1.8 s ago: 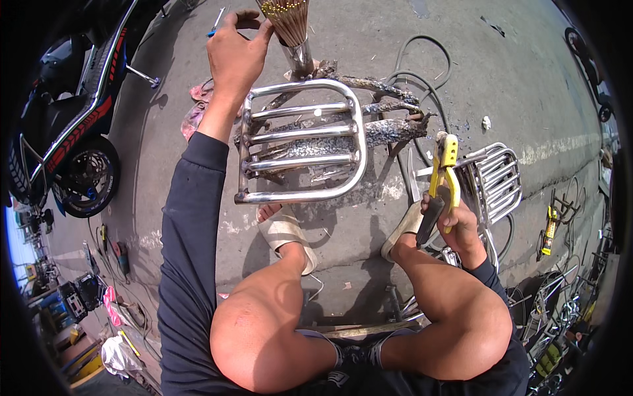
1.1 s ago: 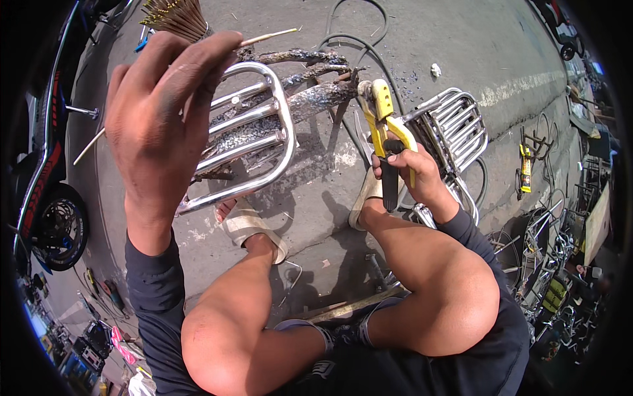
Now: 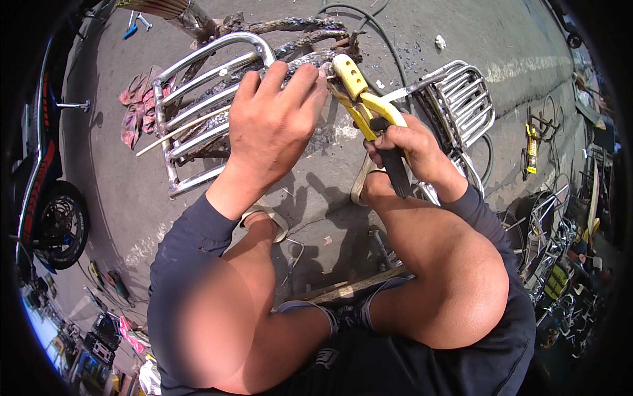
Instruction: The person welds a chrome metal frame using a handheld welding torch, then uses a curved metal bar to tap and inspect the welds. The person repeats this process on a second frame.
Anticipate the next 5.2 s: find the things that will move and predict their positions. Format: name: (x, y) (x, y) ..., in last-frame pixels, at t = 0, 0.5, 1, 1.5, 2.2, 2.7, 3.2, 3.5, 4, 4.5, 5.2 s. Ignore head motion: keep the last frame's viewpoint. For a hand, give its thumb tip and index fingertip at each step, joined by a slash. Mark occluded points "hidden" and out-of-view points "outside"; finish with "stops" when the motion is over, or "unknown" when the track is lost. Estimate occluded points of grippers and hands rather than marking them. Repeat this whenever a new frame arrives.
chrome tube rack frame: (206, 111) (206, 111) (222, 104) (134, 126) (127, 113) (128, 113) (131, 115) (131, 113) (122, 118) (129, 115) (143, 114)
yellow electrode holder: (370, 109) (418, 84) (418, 73) (424, 79) (380, 73) (392, 66) (385, 71) (385, 75) (390, 74) (440, 101) (388, 106)
welding rod: (216, 114) (285, 22) outside (329, 16) (285, 30) (296, 19) (292, 24) (291, 28) (291, 23) (324, 40) (270, 67)
left hand: (298, 98)/(322, 73) (185, 75)/(184, 41) (157, 96)/(155, 101) (57, 166)/(43, 152) (72, 119)/(60, 107) (75, 118)/(60, 106) (82, 128)/(71, 101) (80, 130)/(71, 97) (75, 134)/(68, 114) (98, 123)/(84, 117) (125, 126)/(119, 117)
right hand: (381, 135)/(374, 141) (421, 148)/(408, 84) (384, 130)/(426, 66) (398, 135)/(440, 60) (366, 135)/(396, 45) (371, 130)/(409, 43) (368, 134)/(402, 49) (368, 139)/(402, 53) (372, 135)/(408, 49) (413, 168)/(459, 79) (376, 176)/(407, 81)

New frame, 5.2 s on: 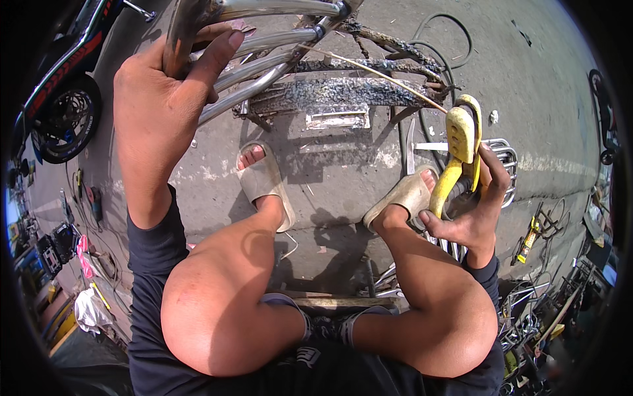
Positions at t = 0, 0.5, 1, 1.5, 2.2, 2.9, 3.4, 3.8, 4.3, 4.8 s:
chrome tube rack frame: (265, 43) (291, 48) (296, 49) (289, 49) (287, 49) (274, 54) (269, 53) (255, 49) (244, 51) (241, 52)
yellow electrode holder: (460, 158) (456, 157) (447, 155) (449, 157) (444, 155) (442, 153) (440, 150) (442, 151) (437, 148) (443, 149)
welding rod: (381, 75) (384, 78) (372, 77) (377, 76) (365, 76) (368, 74) (366, 74) (366, 72) (362, 72) (368, 67)
left hand: (242, 40)/(227, 30) (266, 64)/(247, 42) (271, 65)/(249, 51) (262, 57)/(242, 45) (264, 58)/(240, 48) (256, 43)/(239, 31) (248, 45)/(230, 35) (227, 46)/(215, 30) (209, 45)/(202, 34) (212, 40)/(208, 27)
right hand: (422, 210)/(485, 147) (421, 213)/(482, 148) (415, 214)/(471, 144) (413, 215)/(475, 148) (410, 214)/(468, 145) (411, 211)/(469, 144) (408, 209)/(466, 142) (409, 209)/(468, 144) (407, 207)/(461, 140) (405, 206)/(465, 139)

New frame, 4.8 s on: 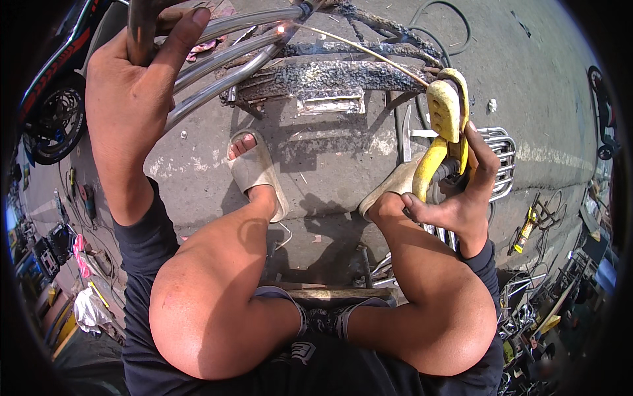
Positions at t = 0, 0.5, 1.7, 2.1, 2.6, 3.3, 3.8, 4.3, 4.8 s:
chrome tube rack frame: (226, 35) (226, 34) (217, 37) (218, 37) (213, 38) (213, 40) (211, 39) stops
yellow electrode holder: (444, 137) (438, 136) (437, 135) (433, 134) (435, 135) (430, 129) (436, 126) (430, 124) (424, 121)
welding rod: (364, 49) (356, 52) (356, 52) (354, 55) (352, 52) (351, 52) (353, 43) (346, 44) (345, 46)
left hand: (194, 24)/(190, 12) (185, 29)/(182, 18) (172, 27)/(171, 22) (171, 28)/(173, 22) (166, 20)/(168, 18) (163, 24)/(164, 20) (162, 18)/(164, 16) (160, 14)/(160, 13) (158, 17)/(159, 20)
right hand: (404, 196)/(468, 126) (406, 196)/(463, 125) (405, 196)/(462, 127) (402, 195)/(460, 125) (401, 194)/(463, 126) (399, 193)/(454, 118) (403, 190)/(460, 119) (399, 187)/(455, 114) (395, 185)/(449, 110)

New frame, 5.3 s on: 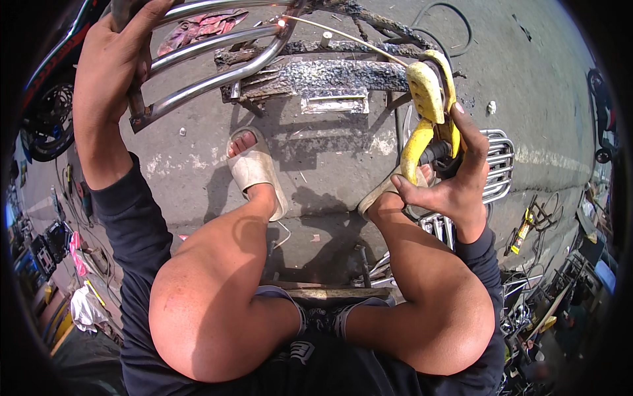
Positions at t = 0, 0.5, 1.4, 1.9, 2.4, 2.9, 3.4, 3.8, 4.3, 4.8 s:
left hand: (164, 1)/(168, 4) (161, 9)/(162, 14) outside/(162, 17) (155, 12)/(155, 23) (158, 8)/(158, 22) (158, 8)/(160, 18) (156, 9)/(159, 13) outside/(170, 6) (160, 6)/(159, 15) outside/(166, 2)

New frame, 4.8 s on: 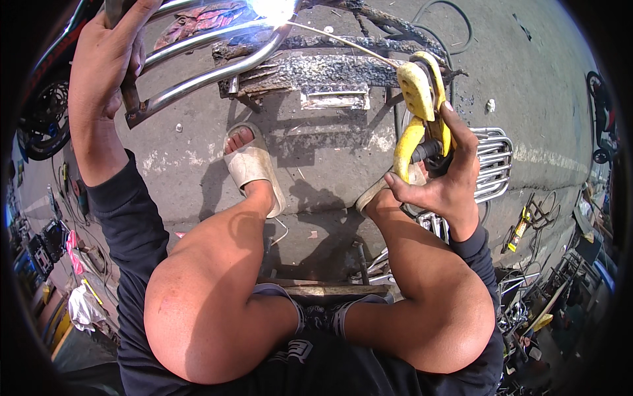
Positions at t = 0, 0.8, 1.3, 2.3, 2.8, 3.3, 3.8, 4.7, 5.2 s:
chrome tube rack frame: (206, 33) (202, 37) (197, 19) (278, 18) (244, 25) (238, 21) (243, 28) stops
yellow electrode holder: (419, 116) (474, 143) (472, 147) (441, 143) (442, 136) (448, 137) (443, 135) (474, 155) (464, 109)
welding rod: (345, 41) (421, 46) (426, 55) (375, 63) (376, 53) (384, 57) (372, 52) (396, 80) (399, 65)
left hand: outside (112, 51)/(138, 11) (162, 41)/(165, 13) (232, 23)/(204, 2) (182, 31)/(168, 9) (165, 13)/outside (157, 49)/(159, 8) (163, 47)/(166, 6) (168, 37)/outside
right hand: (391, 179)/(450, 108) (429, 187)/(492, 137) (430, 189)/(489, 141) (409, 197)/(470, 139) (406, 190)/(469, 132) (409, 191)/(471, 133) (406, 191)/(470, 131) (445, 215)/(492, 140) (432, 171)/(483, 104)

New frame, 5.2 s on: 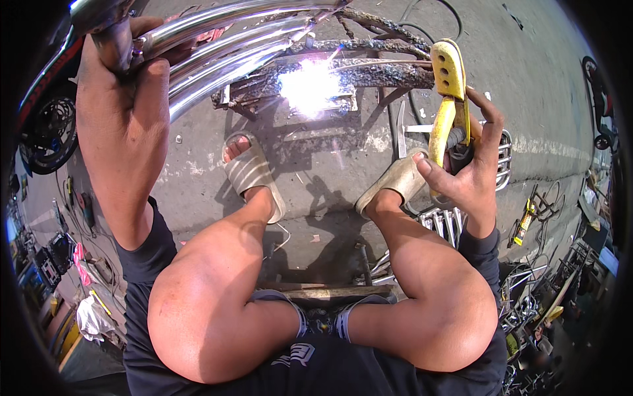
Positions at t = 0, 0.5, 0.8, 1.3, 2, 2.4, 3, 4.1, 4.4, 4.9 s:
chrome tube rack frame: (223, 45) (218, 43) (218, 44) (220, 45) (211, 42) (207, 43) (210, 43) (205, 47) stops
yellow electrode holder: (450, 101) (432, 117) (415, 108) (408, 105) (408, 105) (404, 103) stops
welding rod: (381, 63) (358, 49) (346, 44) (341, 43) (341, 39) (332, 40) stops
left hand: (154, 58)/(159, 23) (142, 51)/(148, 17) (143, 51)/(149, 19) (146, 53)/(148, 23) (136, 45)/(144, 15) (126, 41)/(138, 15) (125, 41)/(137, 17) (119, 41)/(129, 19) (120, 42)/(129, 21) (121, 35)/(128, 13)
right hand: (422, 167)/(469, 95) (384, 179)/(462, 113) (376, 172)/(450, 105) (371, 172)/(442, 102) (369, 167)/(443, 99) (367, 165)/(434, 102) (363, 164)/(430, 98) stops

